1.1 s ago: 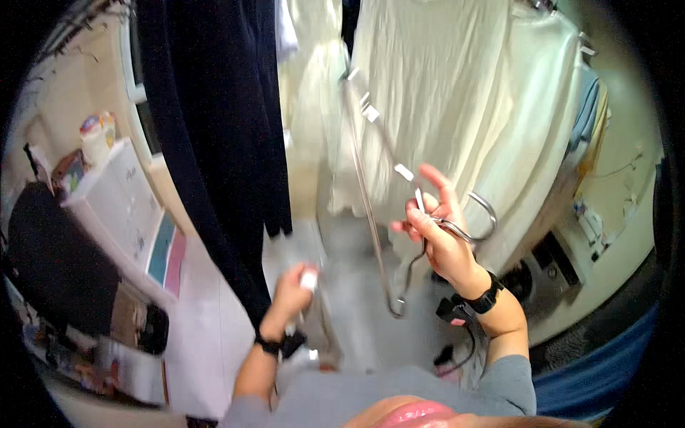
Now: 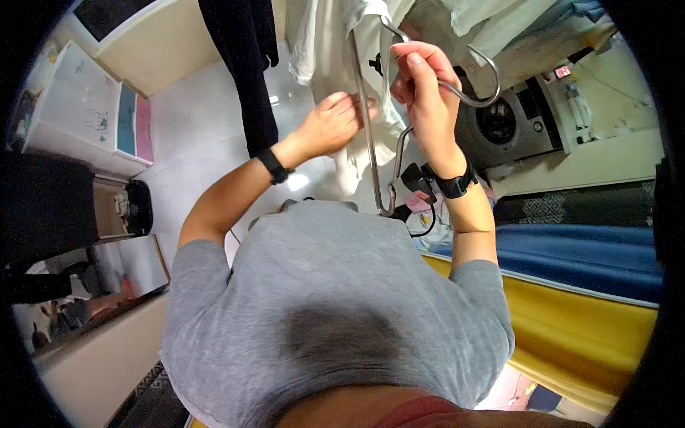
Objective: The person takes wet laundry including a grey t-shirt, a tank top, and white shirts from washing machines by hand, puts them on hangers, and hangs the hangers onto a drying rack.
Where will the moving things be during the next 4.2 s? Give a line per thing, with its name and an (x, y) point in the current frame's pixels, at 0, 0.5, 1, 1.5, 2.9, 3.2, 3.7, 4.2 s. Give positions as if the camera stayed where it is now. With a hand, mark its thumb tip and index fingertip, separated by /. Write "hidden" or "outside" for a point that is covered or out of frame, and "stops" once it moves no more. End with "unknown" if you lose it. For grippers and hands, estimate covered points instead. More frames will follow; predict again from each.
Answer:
metal clothes hanger: (398, 107) (419, 95) (391, 91) (397, 99) (492, 56) (552, 9) hidden hidden
white t-shirt with small black logo: (342, 86) (366, 96) (370, 102) (377, 144) (459, 141) (476, 104) (462, 16) hidden
left hand: (354, 127)/(366, 110) (382, 166)/(387, 162) (389, 173)/(381, 170) (328, 66)/(330, 42) outside (454, 110)/(447, 65) (332, 155)/(325, 142) (294, 180)/(283, 166)
right hand: (414, 54)/(396, 49) (451, 32)/(435, 44) (403, 33)/(395, 43) (403, 92)/(387, 73) (589, 181)/(586, 103) (633, 128)/(622, 72) unknown

